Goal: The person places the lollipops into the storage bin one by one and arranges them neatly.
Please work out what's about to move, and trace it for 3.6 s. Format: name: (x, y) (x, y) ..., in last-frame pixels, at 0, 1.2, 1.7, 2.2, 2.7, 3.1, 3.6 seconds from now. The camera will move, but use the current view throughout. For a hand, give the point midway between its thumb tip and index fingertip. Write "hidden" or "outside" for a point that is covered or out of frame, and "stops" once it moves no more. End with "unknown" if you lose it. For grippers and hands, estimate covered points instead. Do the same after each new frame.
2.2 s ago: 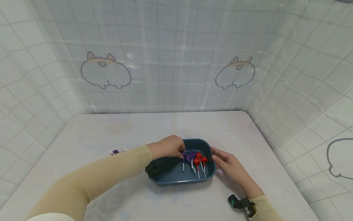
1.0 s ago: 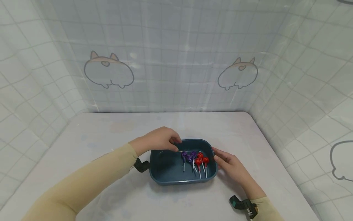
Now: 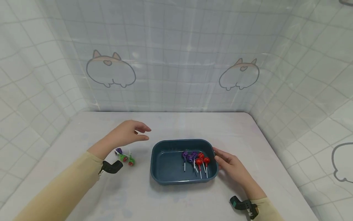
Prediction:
purple lollipop: (119, 151) hidden (118, 146) (116, 140) (119, 136) (133, 137) (151, 139)
left hand: (144, 136) (115, 150) (114, 149) (110, 140) (114, 134) (127, 135) (147, 138)

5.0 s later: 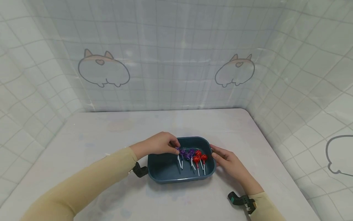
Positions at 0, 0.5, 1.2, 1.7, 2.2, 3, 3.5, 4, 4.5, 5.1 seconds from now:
purple lollipop: (178, 153) (179, 156) (179, 160) stops
left hand: (174, 152) (175, 155) (174, 160) (175, 160) (174, 160) (173, 158) (168, 151) (153, 145) (131, 142) (112, 151)

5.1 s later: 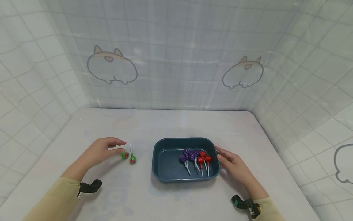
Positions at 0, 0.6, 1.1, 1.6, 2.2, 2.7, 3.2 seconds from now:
green lollipop: (124, 155) (123, 154) (121, 150) (124, 145) (141, 142) (159, 143) (170, 146)
left hand: (119, 148) (119, 158) (118, 152) (122, 146) (136, 142) (155, 141) (166, 145)

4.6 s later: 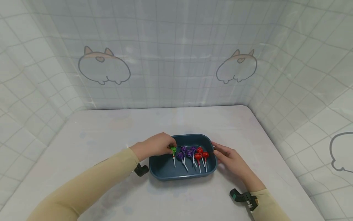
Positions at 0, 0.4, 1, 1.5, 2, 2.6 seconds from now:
left hand: (169, 152) (171, 152) (172, 152) (170, 151) (166, 144) (151, 140)

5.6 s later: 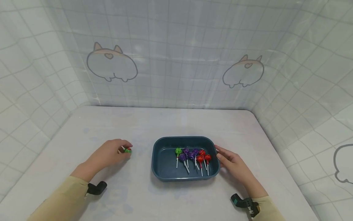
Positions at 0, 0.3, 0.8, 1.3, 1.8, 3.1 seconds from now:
green lollipop: (127, 150) (128, 145) (134, 140) (146, 140) (161, 144) (174, 159)
left hand: (124, 153) (125, 146) (130, 140) (142, 139) (157, 143) (168, 159)

